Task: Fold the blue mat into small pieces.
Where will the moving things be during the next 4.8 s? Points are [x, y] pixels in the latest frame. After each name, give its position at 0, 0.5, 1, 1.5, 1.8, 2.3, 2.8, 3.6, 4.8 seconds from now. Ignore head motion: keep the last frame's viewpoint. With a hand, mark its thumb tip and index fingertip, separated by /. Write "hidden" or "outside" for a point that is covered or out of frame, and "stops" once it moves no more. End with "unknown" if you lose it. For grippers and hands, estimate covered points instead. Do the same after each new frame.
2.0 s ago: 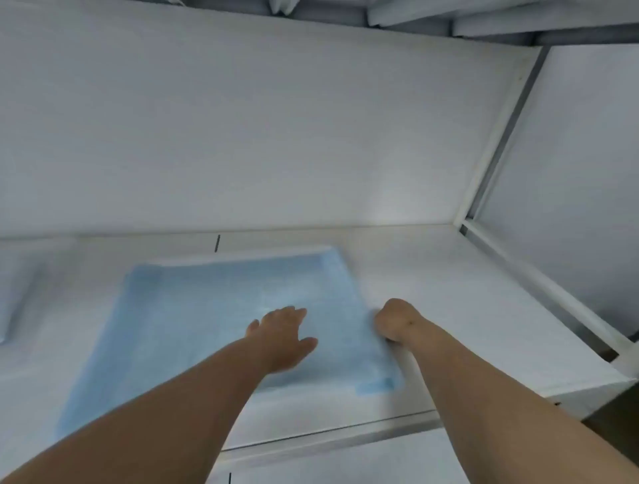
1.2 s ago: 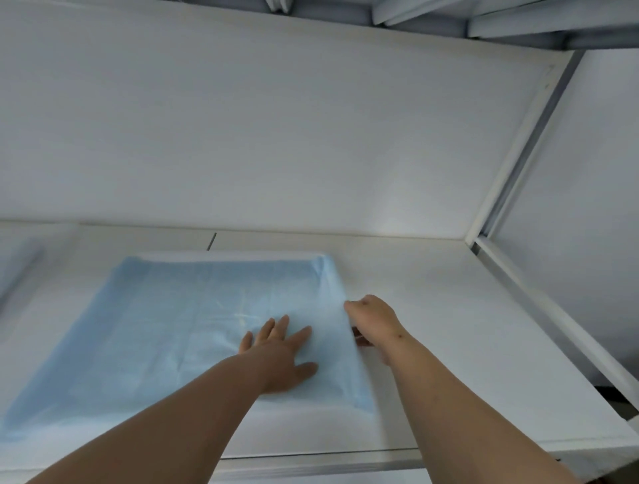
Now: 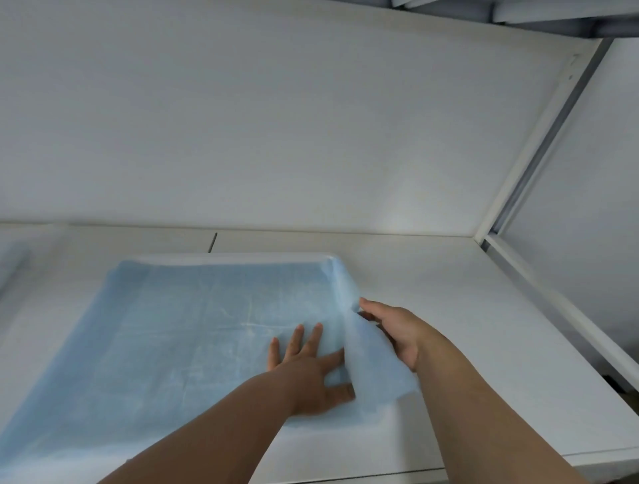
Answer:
left hand: [355, 389]/[350, 345] [342, 378]/[346, 344] [300, 308]/[296, 305] [289, 327]/[300, 302] [296, 332]/[299, 304] [305, 333]/[301, 306] [312, 350]/[301, 307] [301, 345]/[285, 307] [42, 365]/[45, 381]
right hand: [357, 306]/[355, 324] [315, 328]/[307, 300] [309, 333]/[304, 322] [314, 314]/[309, 308] [336, 323]/[334, 319] [353, 350]/[359, 348] [374, 370]/[375, 366] [313, 339]/[318, 326] [95, 380]/[112, 347]

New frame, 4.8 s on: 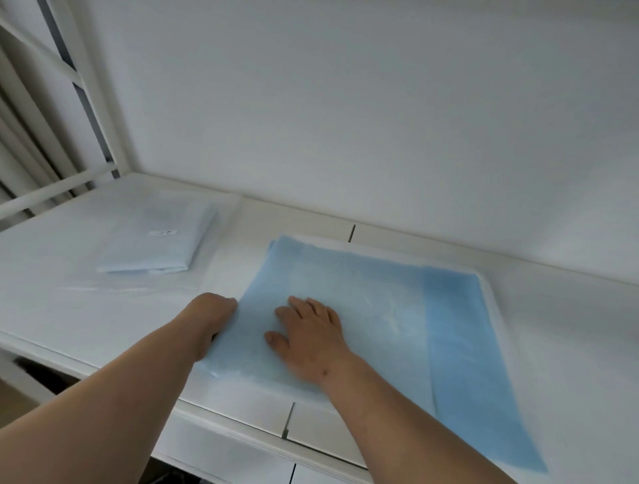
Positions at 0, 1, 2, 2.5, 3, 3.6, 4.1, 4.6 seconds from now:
light blue mat: [364, 329] [368, 328] [394, 331] [398, 332] [399, 331] [435, 328] [427, 349] [412, 339]
left hand: [234, 306]/[235, 318] [225, 291]/[228, 301] [306, 311]/[306, 302] [288, 336]/[273, 309] [286, 322]/[277, 320] [378, 294]/[367, 294] [419, 337]/[412, 336] [358, 338]/[349, 316]
right hand: [271, 330]/[278, 306] [284, 330]/[291, 312] [324, 300]/[347, 284] [342, 333]/[335, 314] [343, 329]/[336, 312] [383, 289]/[373, 303] [417, 337]/[415, 335] [436, 344]/[432, 322]

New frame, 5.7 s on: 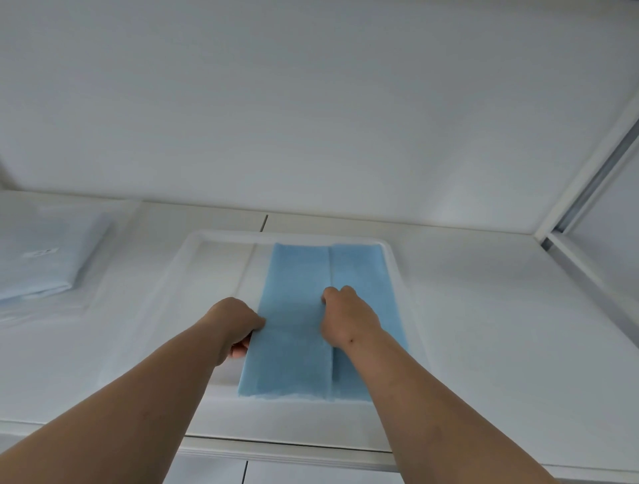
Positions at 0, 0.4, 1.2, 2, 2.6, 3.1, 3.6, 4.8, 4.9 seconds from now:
light blue mat: [318, 314] [324, 318] [371, 321] [357, 328] [353, 329] [359, 294] [342, 310] [334, 308] [333, 308]
left hand: [259, 325]/[259, 327] [279, 293]/[289, 291] [351, 321]/[348, 299] [331, 344]/[322, 307] [326, 335]/[335, 327] [322, 304]/[332, 296] [308, 315]/[323, 307] [299, 310]/[297, 322] [297, 309]/[293, 320]
right hand: [333, 317]/[326, 303] [326, 295]/[321, 290] [400, 307]/[395, 297] [349, 326]/[348, 303] [368, 321]/[349, 319] [382, 342]/[356, 317] [361, 311]/[347, 315] [377, 303]/[375, 304] [379, 306]/[376, 304]

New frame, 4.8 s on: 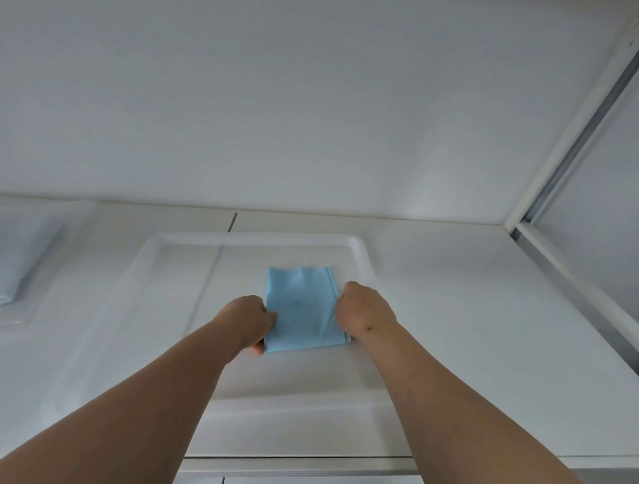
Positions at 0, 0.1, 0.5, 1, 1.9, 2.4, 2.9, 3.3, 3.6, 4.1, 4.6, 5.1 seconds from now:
light blue mat: [304, 309] [303, 309] [303, 308] [304, 307] [300, 298] stops
left hand: [267, 313]/[265, 326] [265, 312]/[261, 324] [292, 318]/[288, 288] [307, 344]/[296, 314] [299, 334]/[293, 319] [282, 328]/[296, 309] [263, 304]/[260, 310] [258, 296]/[257, 305] [266, 297]/[281, 265] [301, 304]/[287, 277] [303, 312]/[279, 277] [294, 308]/[280, 299]
right hand: [348, 302]/[346, 303] [350, 305]/[347, 303] [310, 316]/[318, 287] [319, 311]/[326, 284] [317, 321]/[314, 325] [334, 321]/[313, 315] [324, 289]/[333, 298] [333, 290]/[333, 295] [334, 291]/[333, 279] [305, 304]/[316, 277] [304, 303]/[320, 276] [293, 315]/[317, 279]

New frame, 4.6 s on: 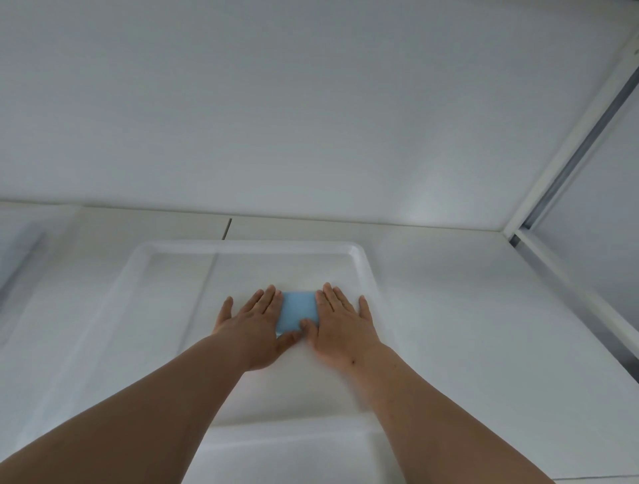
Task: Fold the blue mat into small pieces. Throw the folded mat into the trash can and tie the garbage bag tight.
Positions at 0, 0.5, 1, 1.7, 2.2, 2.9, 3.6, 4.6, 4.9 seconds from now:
light blue mat: [298, 310] [301, 311] [299, 305] [262, 332] [167, 382] outside outside outside outside
left hand: [306, 328]/[278, 288] [295, 323]/[280, 313] [282, 312]/[292, 292] [254, 302]/[248, 305] [132, 339]/[138, 358] outside outside outside outside
right hand: [305, 317]/[320, 287] [294, 331]/[318, 290] [307, 318]/[314, 301] [283, 304]/[285, 307] [191, 341]/[187, 353] outside outside outside outside

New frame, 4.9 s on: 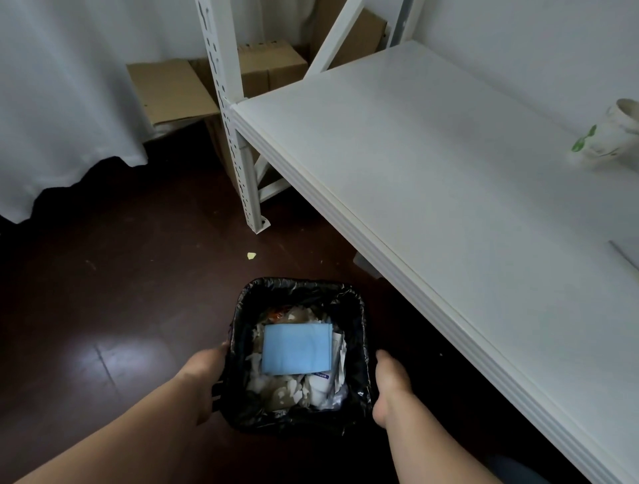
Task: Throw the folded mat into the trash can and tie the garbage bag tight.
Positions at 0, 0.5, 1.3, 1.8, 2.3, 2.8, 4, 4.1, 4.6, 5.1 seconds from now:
black garbage bag: [296, 359] [299, 370] [324, 399] [331, 417] [327, 416] [313, 440] [295, 380] stops
left hand: [232, 345]/[243, 363] [218, 346]/[220, 353] [223, 369]/[221, 374] [214, 400]/[217, 402] [254, 368]/[256, 375] [225, 337]/[230, 336] [328, 267]/[328, 281] [332, 265]/[344, 272] [291, 284]/[307, 284] [319, 293]/[326, 293]
right hand: [369, 351]/[349, 362] [383, 349]/[378, 348] [375, 373]/[374, 375] [378, 385]/[378, 396] [364, 392]/[365, 401] [366, 325]/[363, 333] [277, 303]/[277, 288] [297, 283]/[299, 312] [325, 272]/[316, 289] [312, 297]/[319, 292]

